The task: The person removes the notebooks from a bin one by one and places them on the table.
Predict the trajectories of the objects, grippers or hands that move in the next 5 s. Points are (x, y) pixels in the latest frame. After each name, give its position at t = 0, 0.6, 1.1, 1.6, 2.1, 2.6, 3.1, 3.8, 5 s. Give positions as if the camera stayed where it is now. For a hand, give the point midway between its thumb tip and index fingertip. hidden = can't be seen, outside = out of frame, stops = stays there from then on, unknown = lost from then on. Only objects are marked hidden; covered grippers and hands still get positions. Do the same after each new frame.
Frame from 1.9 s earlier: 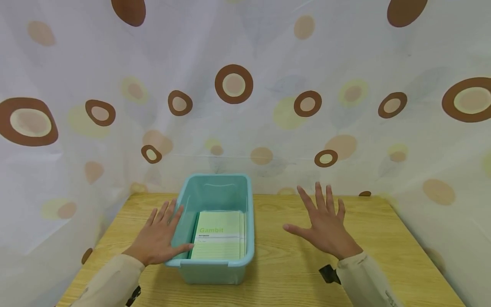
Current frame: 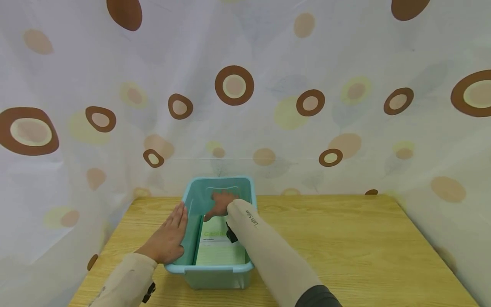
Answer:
light green Gambit notebook: (220, 240) (220, 240) (221, 240) (221, 239) (221, 238) (220, 237) (220, 232) (218, 211) (290, 178)
right hand: (215, 205) (211, 220) (213, 221) (210, 214) (208, 213) (207, 211) (205, 203) (204, 178) (275, 145)

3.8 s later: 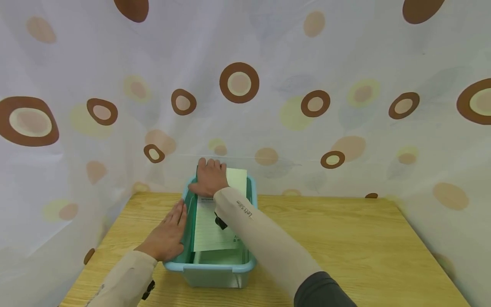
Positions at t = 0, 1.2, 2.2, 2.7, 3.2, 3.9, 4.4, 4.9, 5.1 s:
light green Gambit notebook: (219, 210) (294, 179) (287, 217) (286, 225) (285, 227) stops
right hand: (205, 176) (279, 145) (268, 189) (265, 200) (264, 201) (263, 198) (264, 189) (258, 165) (245, 165)

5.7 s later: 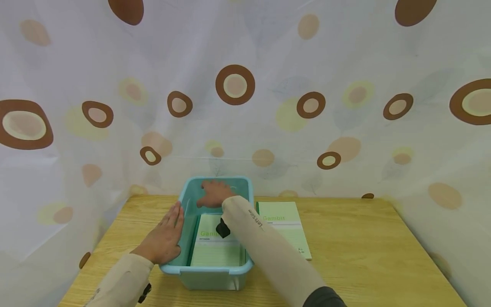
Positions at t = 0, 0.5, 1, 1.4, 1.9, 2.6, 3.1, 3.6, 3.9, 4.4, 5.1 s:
light green Gambit notebook: (216, 239) (216, 239) (216, 239) (216, 241) (217, 240) (217, 239) (217, 238) (218, 234) (218, 229) (219, 204) (263, 174)
right hand: (207, 193) (210, 207) unknown

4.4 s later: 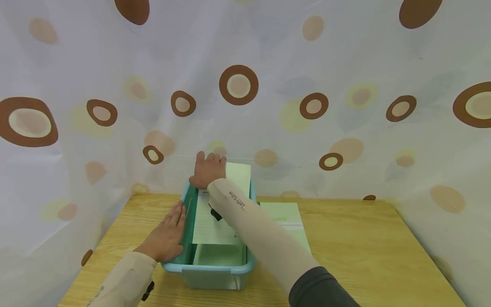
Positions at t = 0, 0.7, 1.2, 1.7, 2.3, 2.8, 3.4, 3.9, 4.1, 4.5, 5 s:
light green Gambit notebook: (221, 204) (266, 174) (315, 194) (332, 217) (335, 226) (333, 230) stops
right hand: (206, 168) (253, 131) (295, 160) (309, 185) (310, 198) (307, 202) (306, 202) (306, 197) (306, 195) (293, 186) (245, 176)

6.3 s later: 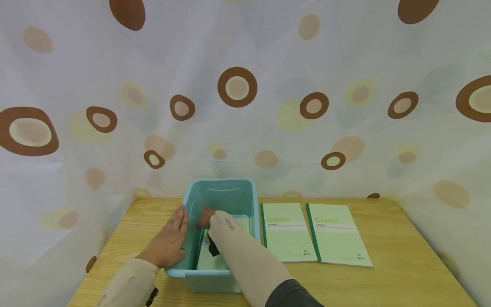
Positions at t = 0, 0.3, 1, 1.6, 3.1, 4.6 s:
light green Gambit notebook: (222, 243) (222, 243) (223, 243) (223, 242) (224, 230) (310, 240)

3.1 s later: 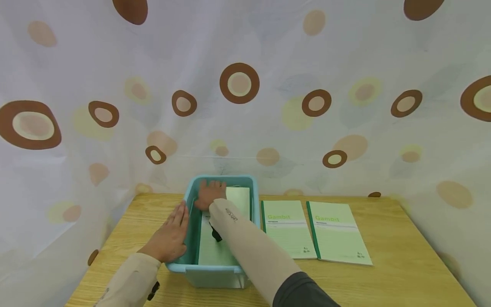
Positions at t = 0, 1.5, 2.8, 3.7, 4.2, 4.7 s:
light green Gambit notebook: (224, 226) (309, 237) (297, 279) (295, 275) stops
right hand: (208, 188) (289, 197) (268, 242) (268, 208) (232, 184) (217, 205)

